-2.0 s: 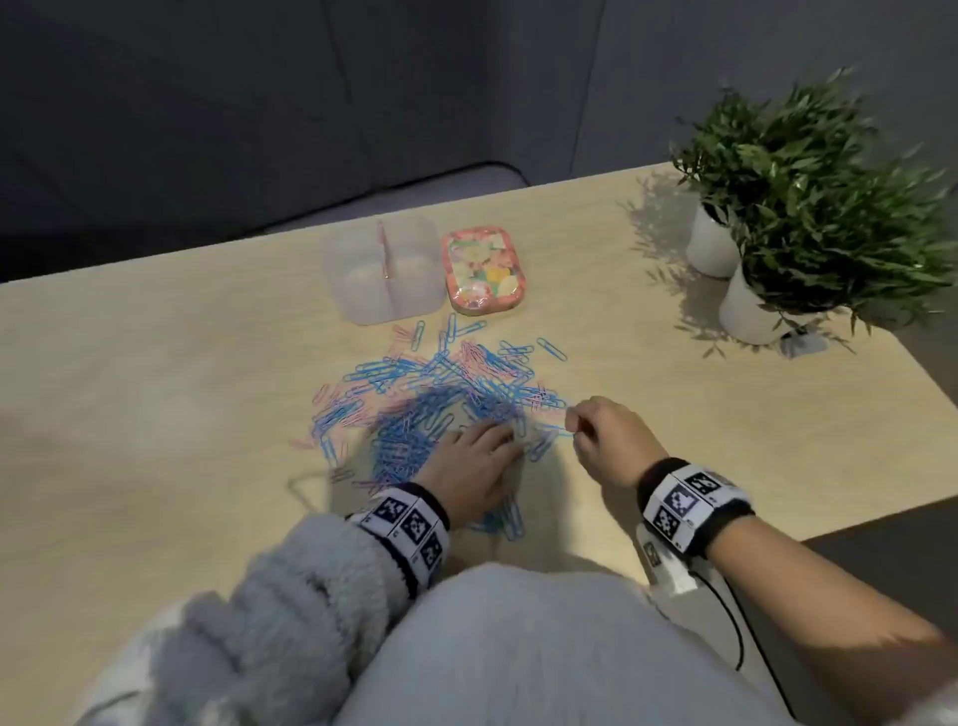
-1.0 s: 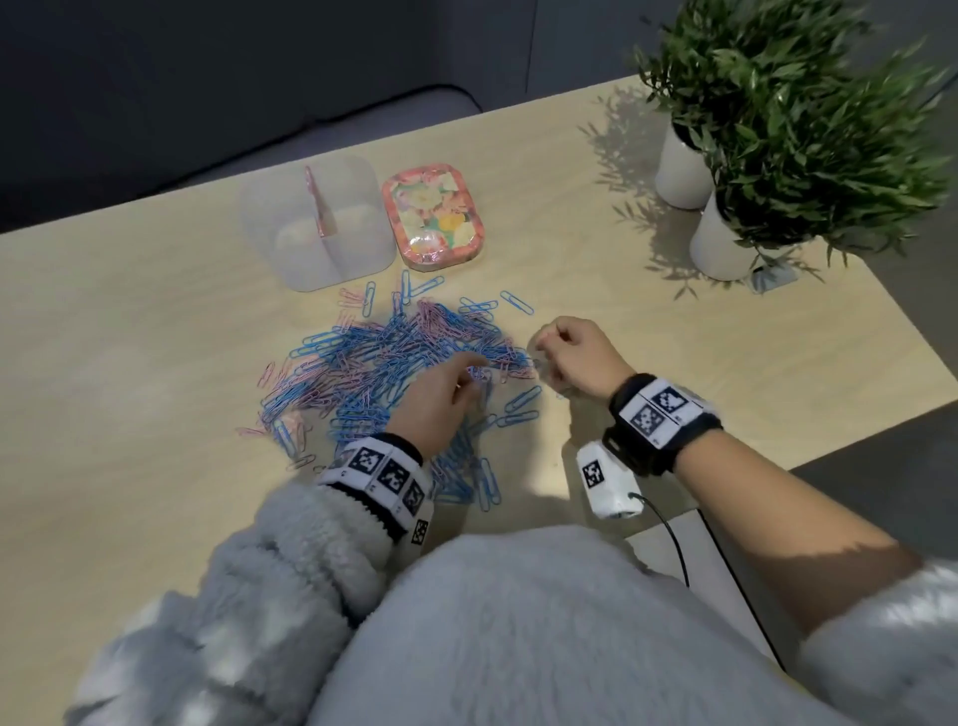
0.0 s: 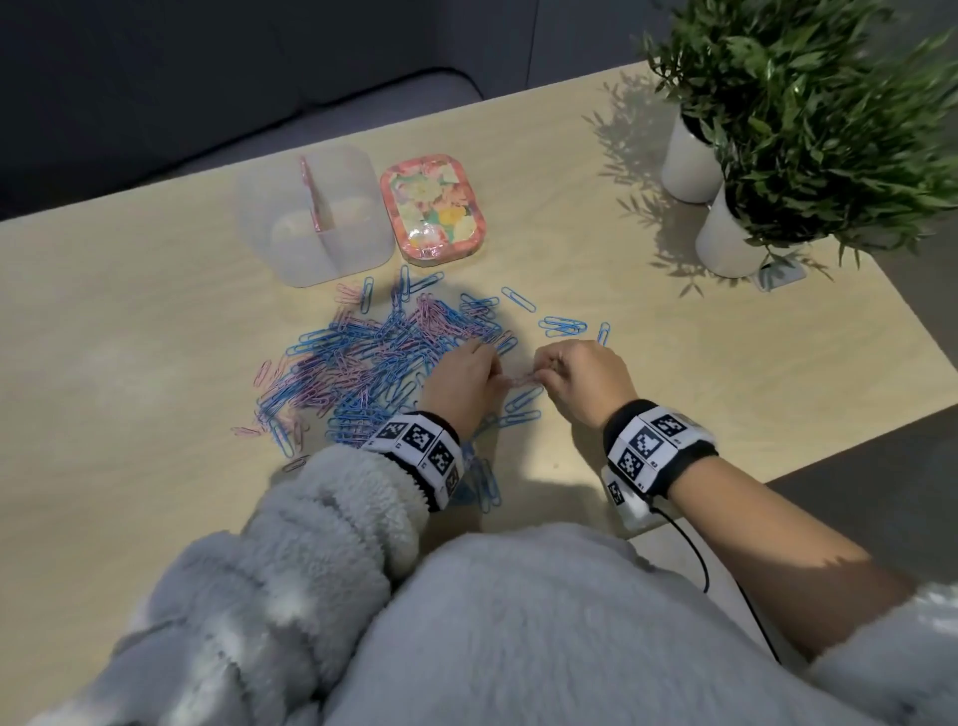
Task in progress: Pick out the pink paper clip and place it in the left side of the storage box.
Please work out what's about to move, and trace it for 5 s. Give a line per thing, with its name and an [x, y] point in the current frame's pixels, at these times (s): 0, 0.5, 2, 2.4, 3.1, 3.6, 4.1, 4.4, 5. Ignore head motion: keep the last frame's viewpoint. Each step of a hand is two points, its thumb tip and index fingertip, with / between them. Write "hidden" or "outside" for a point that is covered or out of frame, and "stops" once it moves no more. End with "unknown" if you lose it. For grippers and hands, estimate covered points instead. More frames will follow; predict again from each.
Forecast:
bunch of pink paper clips: hidden hidden hidden hidden [531, 330] [417, 223] [334, 225] [284, 226] [284, 226]
left hand: [503, 371]/[493, 369] [474, 334]/[484, 356] [466, 364]/[459, 357] [439, 363]/[436, 364] [387, 310]/[388, 322] [277, 195]/[291, 204] [260, 299]/[288, 290] [361, 340]/[364, 327] [349, 318]/[332, 311]
right hand: [537, 371]/[536, 373] [566, 384]/[566, 389] [496, 390]/[502, 379] [521, 341]/[525, 353] [511, 359]/[517, 357] [397, 202]/[385, 210] [289, 186]/[277, 180] [392, 301]/[365, 297] [409, 310]/[399, 310]

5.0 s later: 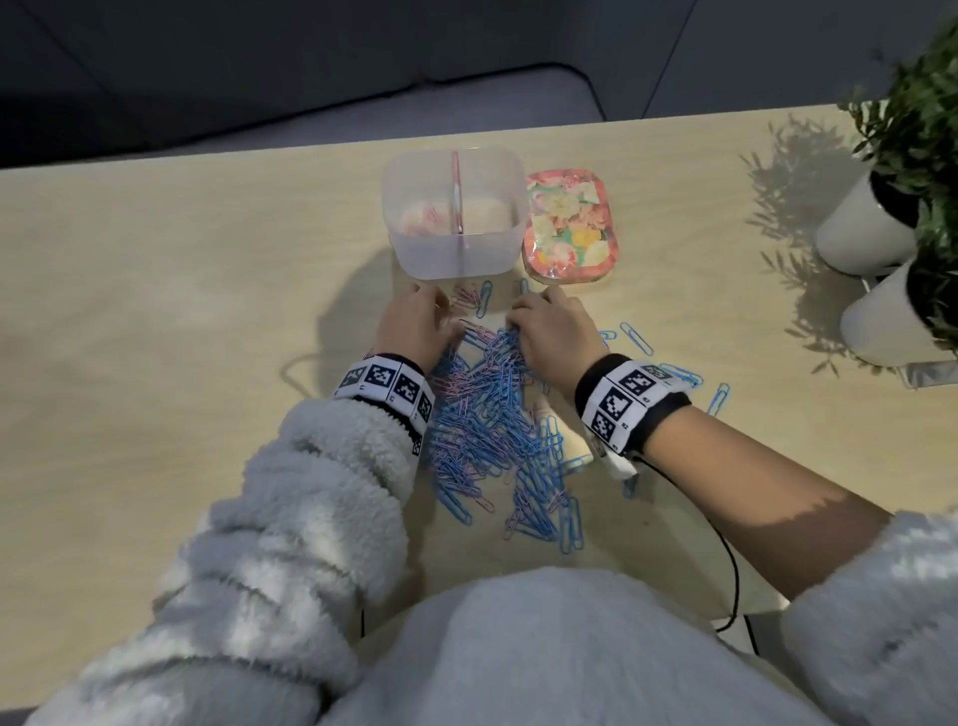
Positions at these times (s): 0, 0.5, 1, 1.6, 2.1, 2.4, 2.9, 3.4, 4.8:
left hand: [462, 321]/[445, 309] [435, 291]/[445, 288] [456, 328]/[453, 320] [407, 274]/[432, 274] [408, 181]/[423, 170] [404, 288]/[427, 281] [530, 373]/[539, 361] [526, 352]/[532, 347] [506, 338]/[504, 335]
right hand: [525, 326]/[510, 322] [501, 339]/[500, 340] [522, 290]/[514, 299] [473, 302]/[474, 303] [467, 220]/[479, 233] [424, 192]/[418, 178] [579, 322]/[573, 336] [648, 349]/[636, 349] [544, 253]/[557, 261]

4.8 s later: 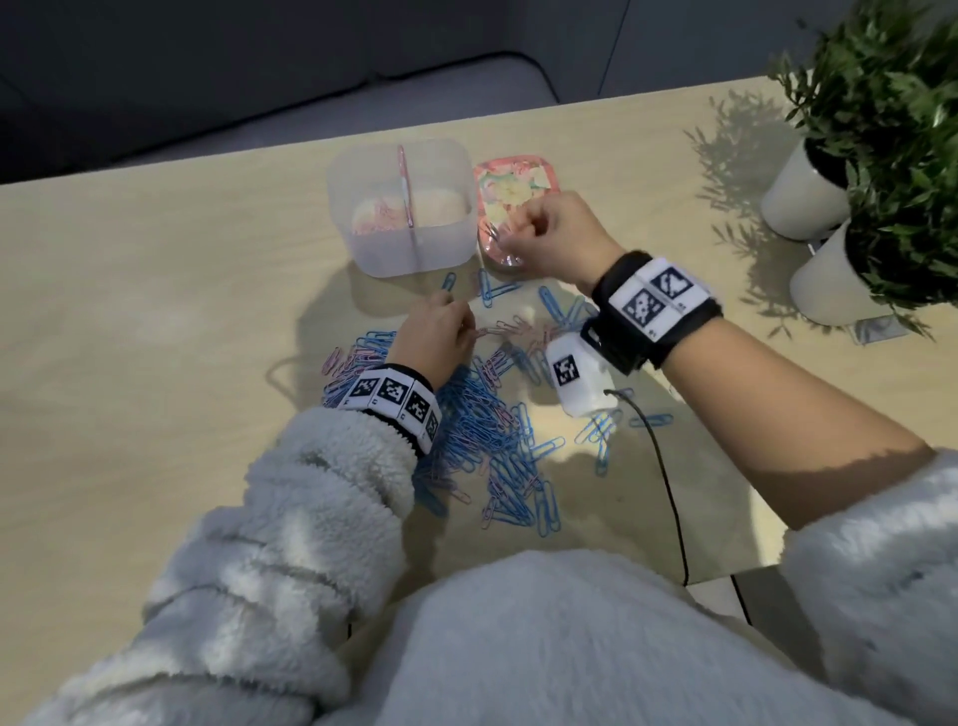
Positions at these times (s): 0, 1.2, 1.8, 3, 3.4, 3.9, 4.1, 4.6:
left hand: [469, 331]/[467, 328] [418, 284]/[417, 287] [418, 333]/[421, 327] [463, 330]/[470, 325] [446, 338]/[464, 322] [392, 226]/[400, 228] [365, 179]/[369, 190] [447, 325]/[444, 323]
right hand: [497, 242]/[510, 249] [538, 295]/[530, 303] [498, 297]/[486, 295] [525, 333]/[520, 334] [505, 324]/[501, 322] [532, 336]/[515, 337] [486, 361]/[504, 367] [499, 370]/[506, 375]

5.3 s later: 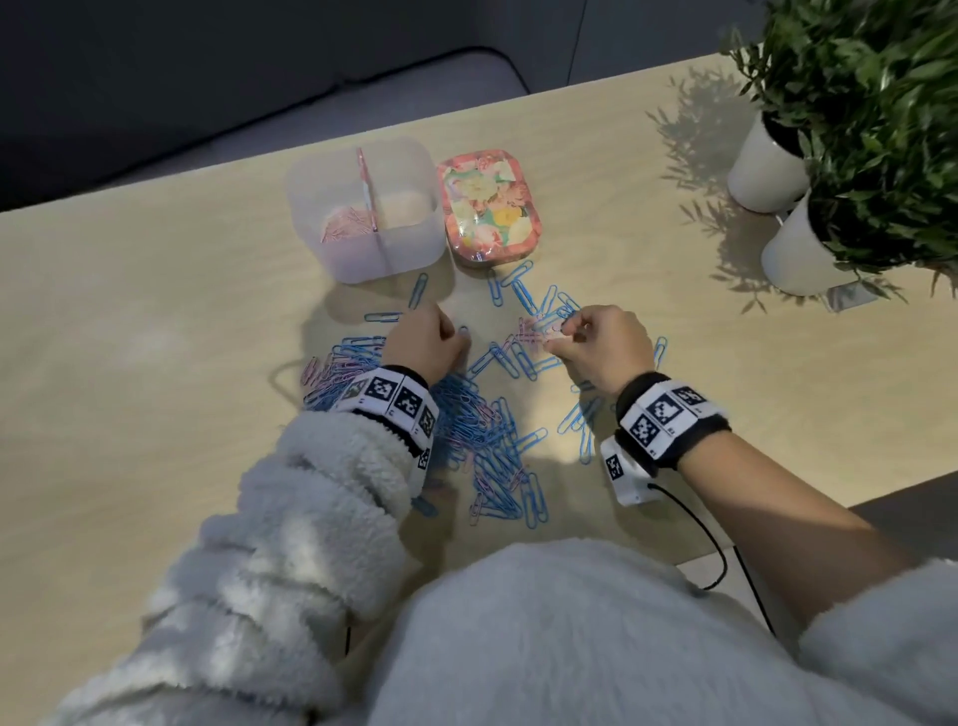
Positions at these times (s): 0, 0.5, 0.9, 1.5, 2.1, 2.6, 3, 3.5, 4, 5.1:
bunch of pink paper clips: [581, 334] [570, 328] [562, 322] [547, 314] hidden hidden hidden hidden hidden hidden
bunch of pink paper clips: hidden hidden hidden hidden hidden hidden hidden [639, 308] [621, 297] [520, 380]
left hand: [465, 327]/[447, 338] [549, 346]/[515, 318] [512, 335]/[501, 325] [323, 186]/[325, 188] [403, 360]/[413, 361] [430, 324]/[421, 318] [434, 329]/[429, 330] [496, 305]/[502, 315] [553, 327]/[554, 323] [426, 412]/[427, 410]
right hand: [543, 344]/[562, 341] [561, 353]/[564, 354] [568, 372]/[574, 365] [531, 332]/[545, 328] [333, 208]/[310, 202] [524, 335]/[498, 336] [505, 355]/[506, 354] [635, 295]/[617, 303] [604, 303]/[598, 312] [503, 393]/[504, 400]

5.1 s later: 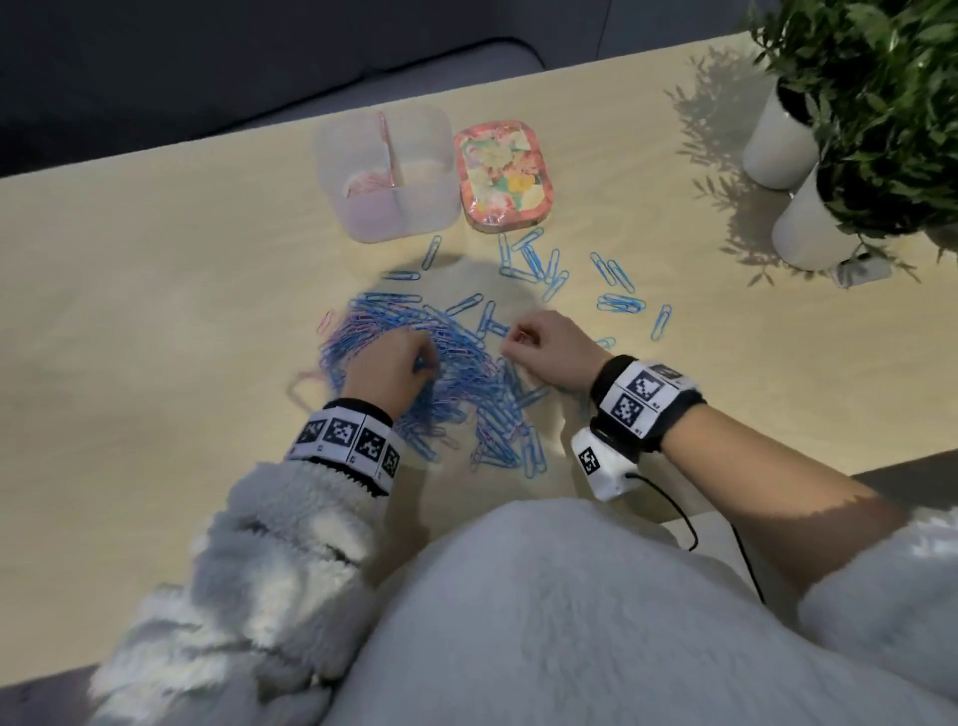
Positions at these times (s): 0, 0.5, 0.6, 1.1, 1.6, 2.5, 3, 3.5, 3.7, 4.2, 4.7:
bunch of pink paper clips: [525, 337] [554, 344] [560, 345] [593, 353] [563, 360] [566, 340] hidden hidden hidden hidden [546, 324]
left hand: [433, 362]/[434, 361] [445, 384]/[451, 378] [447, 376]/[448, 366] [526, 419]/[517, 407] [476, 403]/[476, 403] [450, 389]/[451, 402] [444, 402]/[424, 437] [438, 447]/[428, 428] [440, 450]/[423, 426] [444, 431]/[433, 434] [370, 175]/[373, 202]
right hand: [508, 347]/[509, 355] [515, 365]/[510, 355] [510, 373]/[512, 365] [592, 353]/[601, 351] [536, 370]/[539, 379] [536, 352]/[541, 361] [499, 390]/[514, 405] [519, 419]/[510, 406] [490, 403]/[478, 397] [493, 399]/[494, 402] [547, 324]/[524, 328]

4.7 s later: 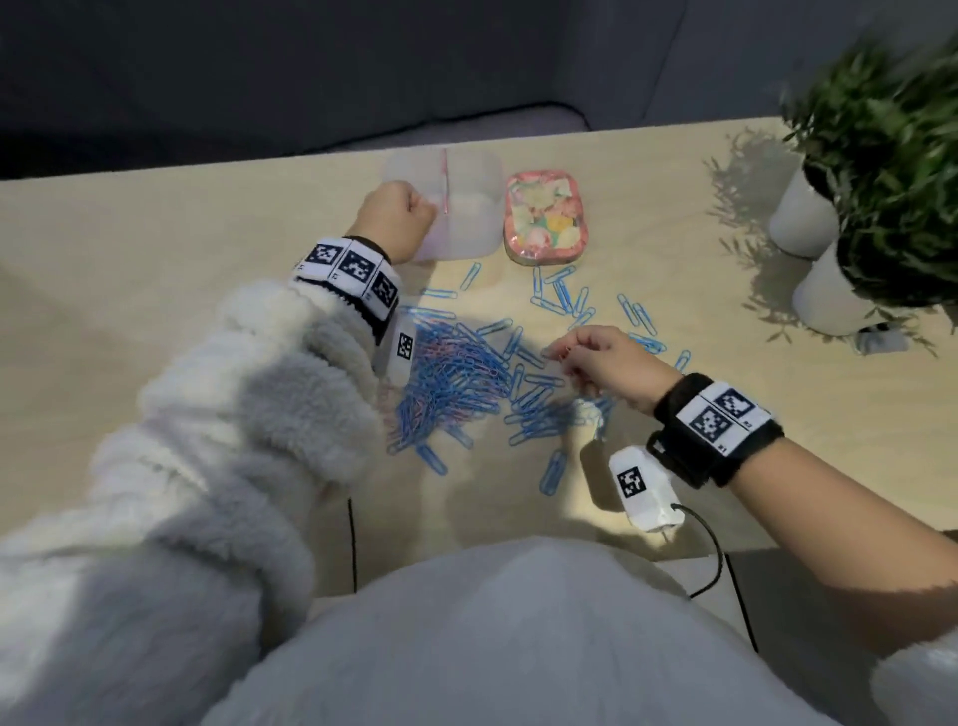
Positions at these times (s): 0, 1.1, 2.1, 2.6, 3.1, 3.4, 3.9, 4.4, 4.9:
left hand: [428, 205]/[427, 228] [392, 201]/[402, 198] [373, 369]/[369, 368] [371, 349]/[369, 328] [364, 327]/[367, 325] [384, 351]/[389, 349] [340, 316]/[357, 310] [378, 318]/[370, 319] [384, 248]/[385, 248]
right hand: [570, 355]/[548, 357] [440, 203]/[421, 196] [417, 320]/[407, 319] [409, 330]/[409, 328] [420, 322]/[418, 318] [421, 341]/[421, 335] [441, 304]/[431, 307] [416, 310]/[420, 307] [453, 317]/[457, 318]

